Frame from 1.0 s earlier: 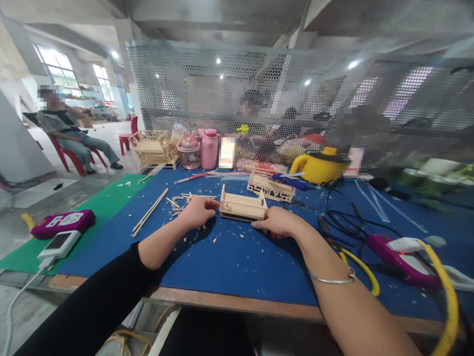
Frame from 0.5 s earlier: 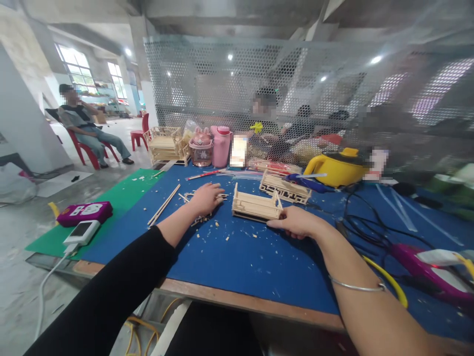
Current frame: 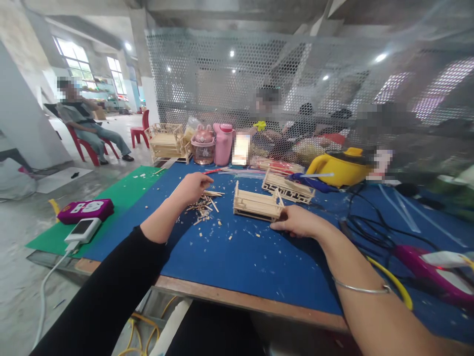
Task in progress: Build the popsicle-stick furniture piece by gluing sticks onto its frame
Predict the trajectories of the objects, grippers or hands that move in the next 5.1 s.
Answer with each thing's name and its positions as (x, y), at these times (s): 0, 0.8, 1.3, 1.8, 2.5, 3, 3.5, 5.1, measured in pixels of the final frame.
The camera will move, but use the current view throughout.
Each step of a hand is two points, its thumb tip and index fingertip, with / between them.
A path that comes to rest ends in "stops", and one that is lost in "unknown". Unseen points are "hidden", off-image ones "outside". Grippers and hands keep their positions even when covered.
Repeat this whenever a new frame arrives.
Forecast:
thin wooden stick: hidden (216, 205) (216, 205) (216, 192) (247, 214) (246, 216) (250, 216) hidden
left hand: (209, 186)/(213, 184) (218, 200)/(223, 200) (223, 193)/(220, 196) (218, 191)/(221, 190) (238, 212)/(234, 212) (238, 213)/(237, 214) (238, 214)/(238, 213) (234, 211)/(254, 202)
right hand: (272, 227)/(279, 225) (356, 244)/(356, 257) (329, 224)/(329, 221) (297, 207)/(294, 212) (260, 214)/(256, 210) (254, 213)/(252, 211) (260, 211)/(256, 210) (265, 227)/(267, 229)

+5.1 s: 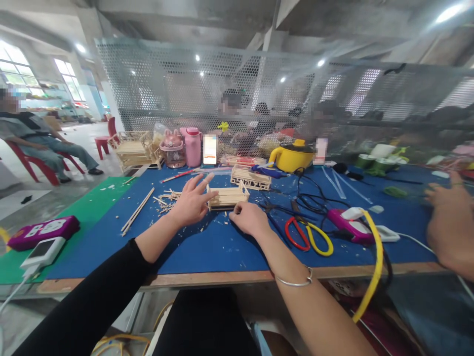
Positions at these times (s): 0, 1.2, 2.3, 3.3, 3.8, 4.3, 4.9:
small wooden stick bench frame: (227, 199) (231, 188) (224, 193) stops
blue-handled cutting pliers: (273, 211) (273, 211) (273, 211) (269, 207) (280, 202) (280, 214) (271, 215)
thin wooden stick: hidden hidden hidden hidden hidden (188, 194) (188, 175)
left hand: (203, 205)/(219, 194) (213, 203)/(220, 196) (208, 203)/(205, 204) (201, 203)/(202, 205) (173, 184)/(176, 182) (185, 198)/(191, 199) (187, 179)/(191, 176)
right hand: (231, 213)/(234, 215) (249, 190)/(244, 192) (240, 199)/(239, 191) (269, 219)/(275, 200) (270, 213)/(277, 194) (271, 222)/(276, 209) (261, 223)/(263, 211)

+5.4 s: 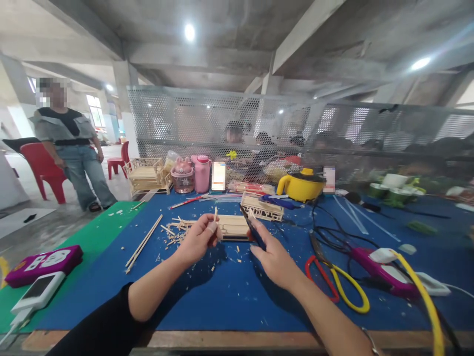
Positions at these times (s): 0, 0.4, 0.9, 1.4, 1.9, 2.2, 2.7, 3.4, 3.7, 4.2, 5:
blue-handled cutting pliers: (254, 231) (253, 249) (252, 253) (247, 252) (252, 260) (254, 254) (242, 268) (258, 252) (256, 251) (254, 253) (247, 259)
thin wooden stick: (216, 218) (225, 229) (234, 242) (232, 241) (234, 245) (235, 244) (227, 239) (230, 237) (230, 236) (231, 241) (230, 245)
left hand: (220, 221)/(219, 223) (229, 230)/(228, 234) (238, 246)/(235, 252) (233, 245)/(231, 257) (239, 254)/(241, 260) (235, 247)/(242, 249) (229, 240)/(236, 235) (236, 239)/(236, 248) (238, 241)/(237, 244) (240, 246)/(230, 258) (234, 245)/(226, 264)
right hand: (254, 245)/(246, 217) (269, 269)/(249, 234) (268, 276)/(247, 242) (263, 274)/(248, 243) (263, 275)/(248, 251) (264, 269)/(250, 248) (257, 303)/(231, 283) (271, 275)/(256, 239) (273, 279)/(258, 242) (269, 278)/(252, 247) (262, 279)/(250, 261)

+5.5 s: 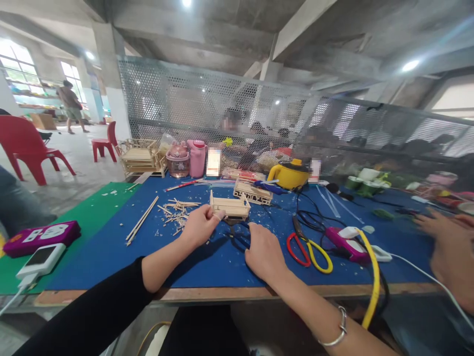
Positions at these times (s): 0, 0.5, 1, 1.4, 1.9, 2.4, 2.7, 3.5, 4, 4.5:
blue-handled cutting pliers: (239, 233) (239, 238) (255, 238) (255, 238) (242, 238) (249, 224) (243, 207) (240, 206) (251, 217) (250, 220)
thin wooden stick: hidden hidden hidden hidden hidden (211, 209) (218, 214) (228, 217) (238, 233) (228, 219)
left hand: (224, 213)/(210, 222) (207, 217)/(201, 218) (192, 197)/(196, 201) (201, 218)/(201, 219) (207, 206)/(203, 224) (212, 219)/(211, 213) (224, 212)/(218, 221) (229, 210)/(226, 231) (237, 227)/(238, 230) (221, 210)/(222, 214)
right hand: (254, 246)/(249, 228) (257, 251)/(250, 233) (265, 254)/(260, 232) (266, 255)/(259, 233) (257, 252)/(249, 230) (251, 241)/(244, 225) (235, 217)/(234, 217) (230, 219)/(228, 216) (244, 228)/(242, 222) (244, 228)/(240, 219)

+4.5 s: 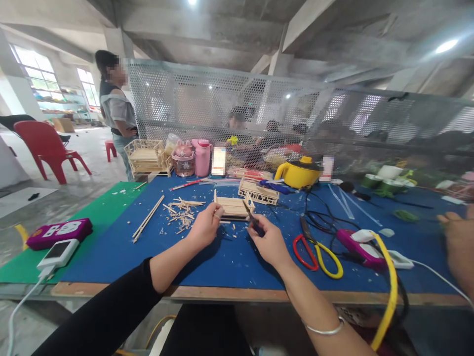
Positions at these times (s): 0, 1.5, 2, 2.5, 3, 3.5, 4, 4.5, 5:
blue-handled cutting pliers: (254, 221) (266, 218) (256, 224) (261, 217) (254, 234) (249, 239) (247, 241) (255, 238) (259, 237)
thin wooden stick: (231, 220) (236, 218) (238, 230) (235, 221) (233, 220) (234, 223) (232, 223) stops
left hand: (223, 210)/(225, 214) (228, 214)/(230, 212) (239, 229)/(236, 229) (234, 223)/(230, 236) (237, 220)/(236, 232) (239, 224)/(235, 241) (239, 226)/(225, 244) (222, 216)/(222, 229) (235, 228)/(225, 242)
right hand: (247, 228)/(244, 220) (247, 223)/(250, 219) (241, 231)/(244, 226) (250, 224)/(251, 219) (255, 243)/(249, 227) (259, 252)/(246, 238) (261, 247)/(254, 238) (273, 251)/(264, 225) (265, 247)/(260, 228)

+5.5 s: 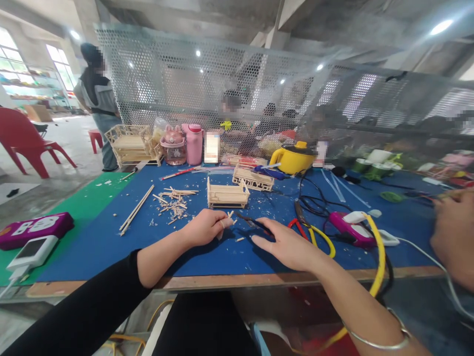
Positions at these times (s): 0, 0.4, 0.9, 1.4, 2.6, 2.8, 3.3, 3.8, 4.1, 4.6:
blue-handled cutting pliers: (256, 227) (258, 226) (251, 229) (253, 226) (257, 212) (252, 214) (247, 219) (249, 219) (249, 219) (256, 222)
left hand: (234, 220)/(223, 235) (233, 217)/(223, 233) (233, 221)/(223, 236) (238, 229)/(229, 232) (232, 214)/(229, 207) (239, 216)/(236, 215) (237, 213)/(231, 229) (239, 211)/(231, 229) (239, 212)/(229, 230) (210, 201)/(211, 202)
right hand: (255, 234)/(254, 222) (256, 234)/(257, 221) (249, 238)/(246, 225) (262, 238)/(248, 224) (261, 223)/(250, 206) (257, 228)/(245, 208) (255, 231)/(242, 215) (256, 227)/(250, 217) (255, 228)/(249, 216) (272, 232)/(256, 220)

